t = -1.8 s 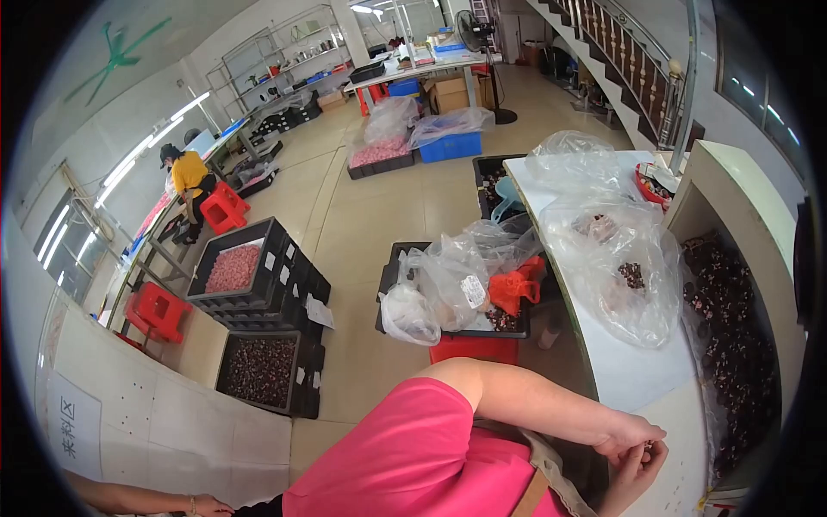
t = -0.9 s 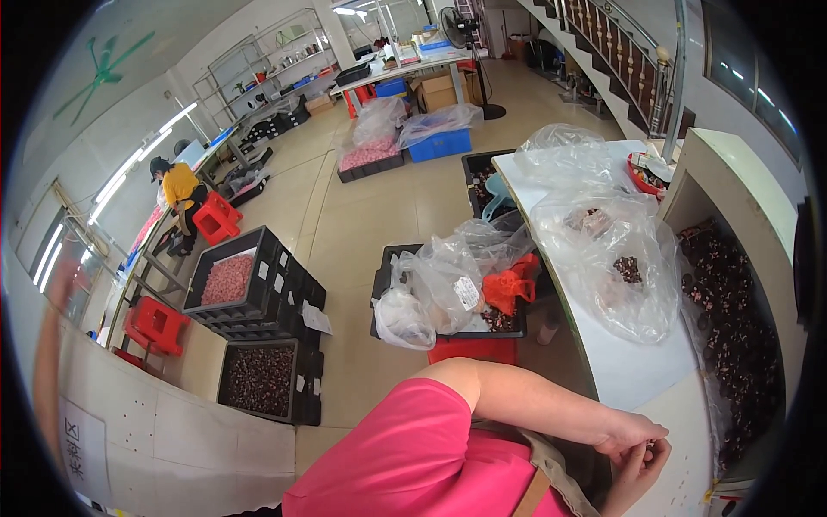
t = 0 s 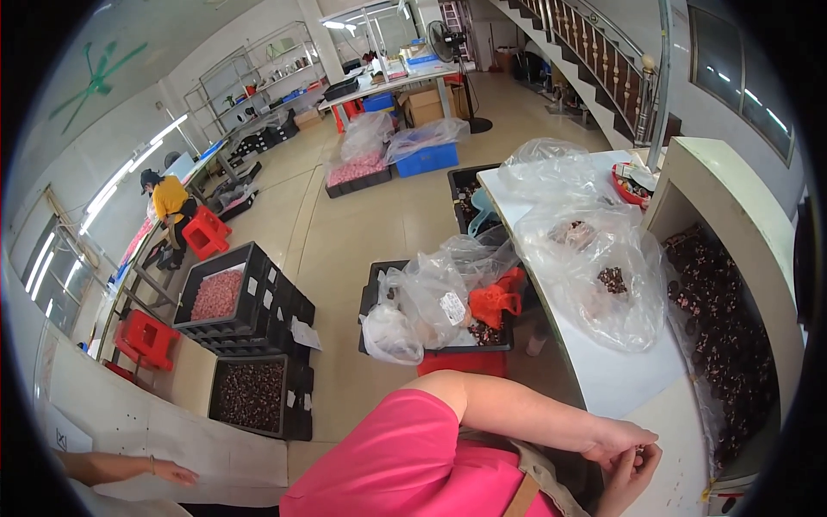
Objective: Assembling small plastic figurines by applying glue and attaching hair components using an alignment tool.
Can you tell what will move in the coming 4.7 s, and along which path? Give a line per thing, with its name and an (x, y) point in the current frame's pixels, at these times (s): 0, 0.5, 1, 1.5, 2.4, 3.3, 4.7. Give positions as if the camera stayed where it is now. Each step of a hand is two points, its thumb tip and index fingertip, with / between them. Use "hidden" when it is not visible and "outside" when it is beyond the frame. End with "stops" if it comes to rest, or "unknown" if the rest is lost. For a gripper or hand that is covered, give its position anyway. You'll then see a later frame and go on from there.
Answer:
brown-haired plastic figurine: (638, 455) (638, 457) (638, 458) (638, 456) (609, 502) (593, 516) outside
left hand: (656, 435)/(647, 457) (654, 438)/(648, 459) (654, 437)/(647, 460) (654, 435)/(647, 456) (620, 505)/(624, 503) outside outside
right hand: (631, 448)/(643, 442) (635, 448)/(642, 444) (635, 449)/(642, 445) (635, 445)/(641, 441) (596, 502)/(621, 503) outside outside

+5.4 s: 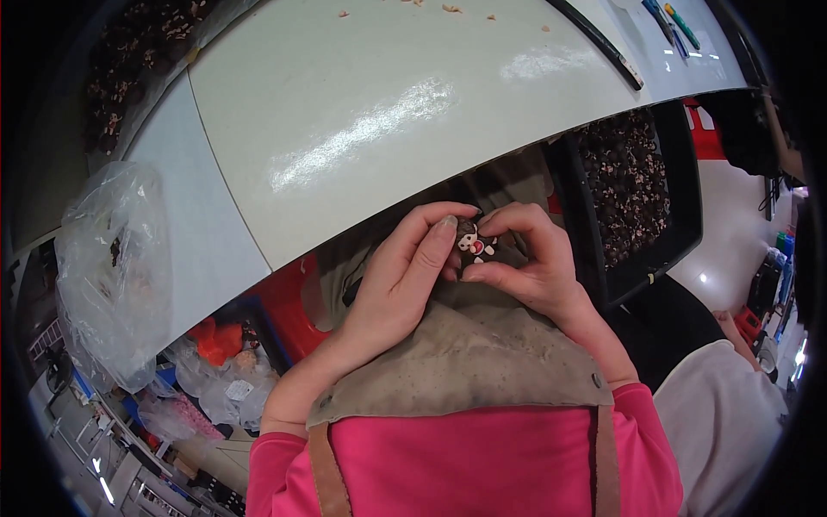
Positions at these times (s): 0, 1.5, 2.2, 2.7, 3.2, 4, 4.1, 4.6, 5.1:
brown-haired plastic figurine: hidden hidden hidden (453, 280) (439, 238) (444, 243) (444, 243) (441, 235) (443, 233)
left hand: (447, 225)/(470, 213) (287, 77)/(308, 40) unknown
right hand: (468, 282)/(487, 229) (630, 183)/(626, 189) (447, 75)/(457, 73) (490, 221)/(492, 214) (471, 269)/(480, 237) (457, 269)/(470, 244) (459, 270)/(468, 246) (459, 263)/(470, 240) (458, 264)/(470, 236)

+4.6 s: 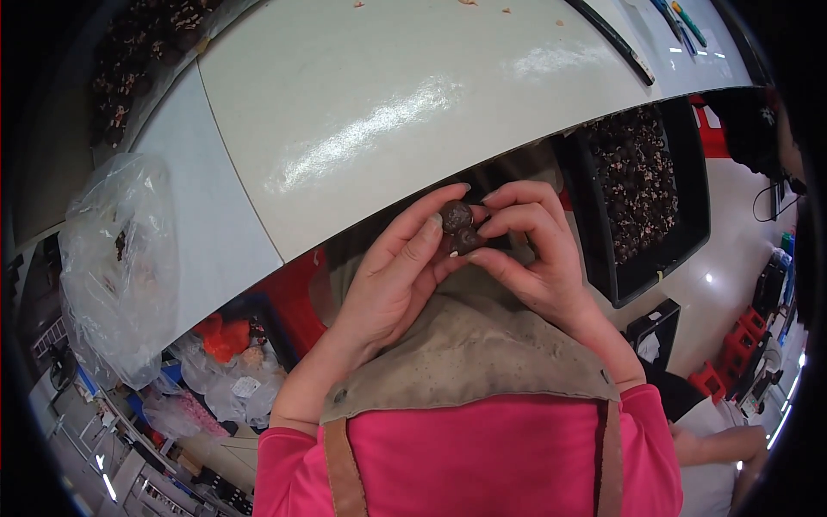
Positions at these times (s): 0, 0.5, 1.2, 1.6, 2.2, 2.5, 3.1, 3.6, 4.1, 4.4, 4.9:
brown-haired plastic figurine: (459, 227) (461, 225) (459, 224) (460, 228) (459, 227) (460, 228) (461, 236) (467, 234) (452, 237) (386, 188) (354, 144)
left hand: (434, 221)/(456, 186) (435, 219)/(460, 187) (431, 216)/(456, 187) (433, 218)/(461, 191) (449, 244)/(458, 186) (458, 254)/(459, 187) (438, 226)/(457, 190) (441, 222)/(458, 183) (430, 224)/(459, 185) (345, 183)/(377, 131) (313, 151)/(343, 103)
right hand: (477, 256)/(489, 232) (475, 256)/(488, 228) (474, 255)/(487, 228) (473, 258)/(484, 234) (474, 258)/(483, 234) (475, 258)/(483, 236) (464, 272)/(482, 210) (459, 267)/(468, 200) (699, 142)/(704, 111) (681, 18)/(688, 13) outside

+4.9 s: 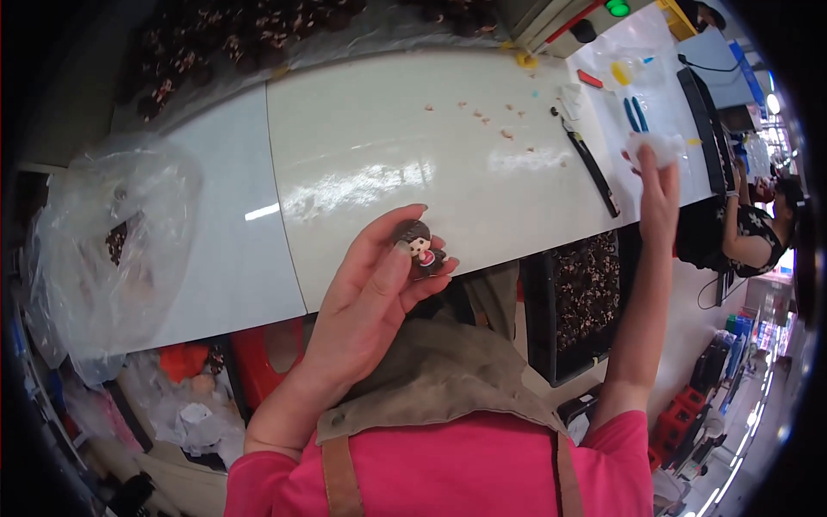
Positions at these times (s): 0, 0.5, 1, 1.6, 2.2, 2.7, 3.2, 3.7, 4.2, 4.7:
brown-haired plastic figurine: (419, 248) (425, 251) (432, 254) (436, 254) hidden hidden (437, 256) (433, 255) (435, 256) (425, 250)
white glue bottle with yellow nozzle: (655, 150) (619, 300) (572, 295) (563, 290) (562, 291) (559, 291) (557, 291) (563, 301) (554, 300) (620, 227)
left hand: (394, 246)/(411, 208) (405, 256)/(421, 212) (418, 273)/(425, 219) (427, 279)/(433, 222) unknown
right hand: (645, 149)/(641, 139) (617, 357)/(628, 277) (551, 337)/(591, 276) (545, 326)/(589, 276) (543, 328)/(591, 277) unknown

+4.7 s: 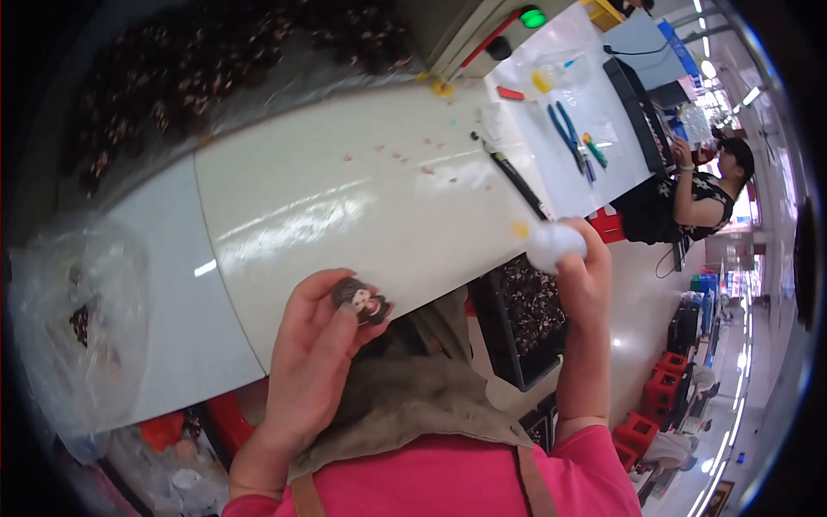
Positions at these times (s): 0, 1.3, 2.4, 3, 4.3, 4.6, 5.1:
brown-haired plastic figurine: (360, 301) (370, 263) hidden (376, 271) (392, 280) (391, 278) (387, 275)
white glue bottle with yellow nozzle: (553, 244) (565, 148) stops
tiny peach plastic part: hidden (432, 165) (478, 226) (472, 236) (416, 290) (415, 288) (433, 279)
left hand: (353, 309)/(353, 272) (344, 258)/(362, 230) unknown
right hand: (554, 251)/(547, 231) (451, 174)/(453, 162) (489, 220)/(479, 221) (485, 231)/(473, 231) (434, 288)/(427, 285) (431, 289)/(426, 279) (440, 285)/(441, 268)

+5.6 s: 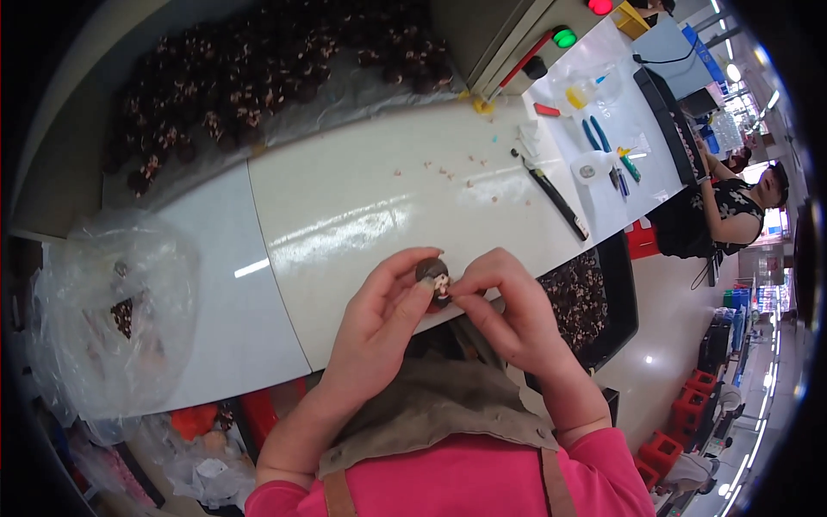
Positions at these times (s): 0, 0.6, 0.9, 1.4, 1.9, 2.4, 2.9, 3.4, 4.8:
brown-haired plastic figurine: (434, 280) (429, 275) (430, 274) (430, 275) (430, 274) (430, 274) (432, 273) (431, 275) (397, 287)
tiny peach plastic part: (448, 290) hidden hidden hidden hidden (532, 204) (526, 224) (506, 250) hidden
crumpled white tissue: (529, 138) (529, 138) (528, 135) (528, 130) (523, 120) (451, 257) (451, 257) (451, 257) (415, 253)
left hand: (425, 287)/(436, 251) (414, 278)/(426, 247) (414, 276)/(426, 247) (412, 276)/(425, 247) (414, 276)/(426, 245) (415, 275)/(429, 246) (418, 275)/(428, 246) (413, 275)/(427, 246) (377, 288)/(389, 252)
right hand: (469, 300)/(465, 292) (543, 140)/(543, 134) (528, 132)/(531, 127) (536, 129)/(535, 122) (530, 127)/(536, 125) (540, 201)/(524, 194) (531, 223)/(517, 213) (514, 246)/(501, 241) (447, 265)/(439, 247)

